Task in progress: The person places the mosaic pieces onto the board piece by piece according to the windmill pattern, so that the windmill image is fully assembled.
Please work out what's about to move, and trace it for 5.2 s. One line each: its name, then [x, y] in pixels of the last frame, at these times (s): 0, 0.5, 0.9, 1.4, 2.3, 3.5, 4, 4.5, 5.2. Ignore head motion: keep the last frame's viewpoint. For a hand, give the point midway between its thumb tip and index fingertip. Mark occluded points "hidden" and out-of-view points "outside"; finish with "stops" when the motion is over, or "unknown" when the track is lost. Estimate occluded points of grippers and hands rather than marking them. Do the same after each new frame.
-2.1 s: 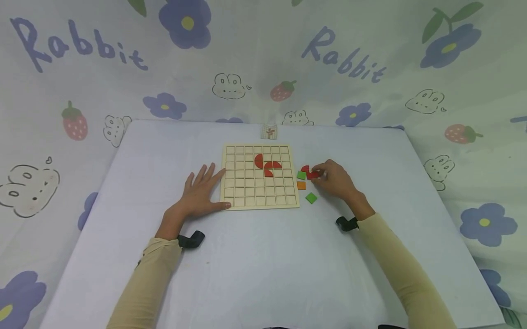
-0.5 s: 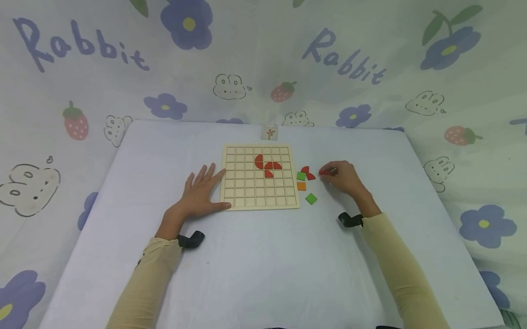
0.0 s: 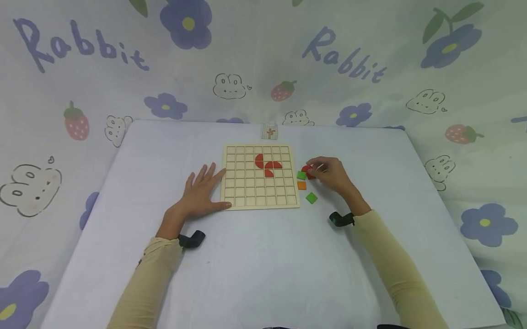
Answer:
red quarter-circle piece: [310, 166] [288, 173] [274, 177] [270, 181] stops
red quarter-circle piece: [310, 175] [310, 175] [310, 175] [310, 175] [310, 175] [313, 174] [315, 177] [310, 173] [288, 164]
right hand: [304, 169] [284, 175] [271, 178] [268, 180] [267, 181] [301, 171] [311, 179] [304, 177] [282, 164]

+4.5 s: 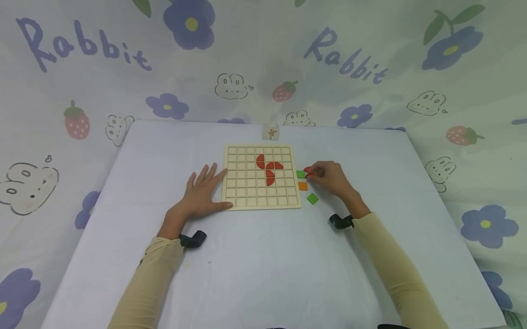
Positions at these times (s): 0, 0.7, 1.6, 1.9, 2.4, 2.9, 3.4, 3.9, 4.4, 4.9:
red quarter-circle piece: [310, 174] [289, 164] [261, 173] stops
red quarter-circle piece: [307, 169] [307, 169] [307, 169] [307, 169] [307, 169] [308, 168] [309, 168] [312, 170] [296, 163] [269, 165]
right hand: [304, 177] [283, 164] [258, 171] [257, 172] [257, 173] [275, 167] [296, 164] [307, 170] [290, 164] [263, 170]

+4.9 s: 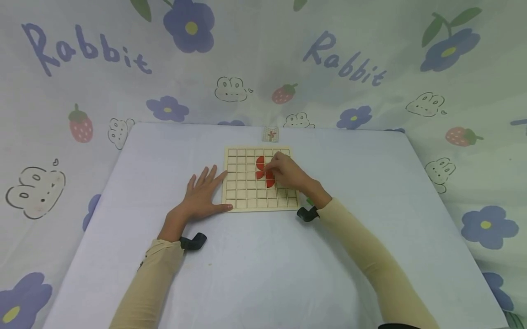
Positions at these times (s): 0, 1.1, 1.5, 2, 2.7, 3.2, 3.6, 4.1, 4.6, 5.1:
red quarter-circle piece: [268, 167] [250, 174] stops
green square piece: [310, 201] [310, 201] [310, 201] [310, 201] [310, 201] [312, 200] [312, 199] [300, 194] [279, 187] [264, 182]
right hand: [263, 171] [242, 175] [244, 177] [261, 173] [300, 177] [309, 205] [309, 203] [297, 196] [274, 191] [258, 186]

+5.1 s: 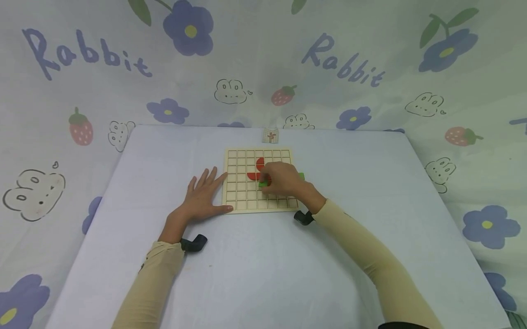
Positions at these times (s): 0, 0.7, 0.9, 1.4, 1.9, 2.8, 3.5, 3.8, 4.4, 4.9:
orange square piece: [303, 189] [303, 189] [303, 189] [303, 189] [303, 189] [305, 190] [269, 193] [262, 195] stops
right hand: [258, 187] [254, 188] [252, 188] [259, 186] [294, 176] [298, 192] [261, 195] [254, 198] [254, 198] [261, 195]

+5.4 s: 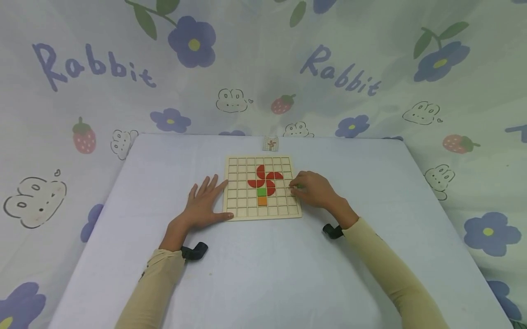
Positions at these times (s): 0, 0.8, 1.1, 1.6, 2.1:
green square piece: [298, 185] [305, 187] [297, 190] [273, 203] [262, 210]
right hand: [286, 191] [301, 189] [294, 193] [269, 207] [259, 214]

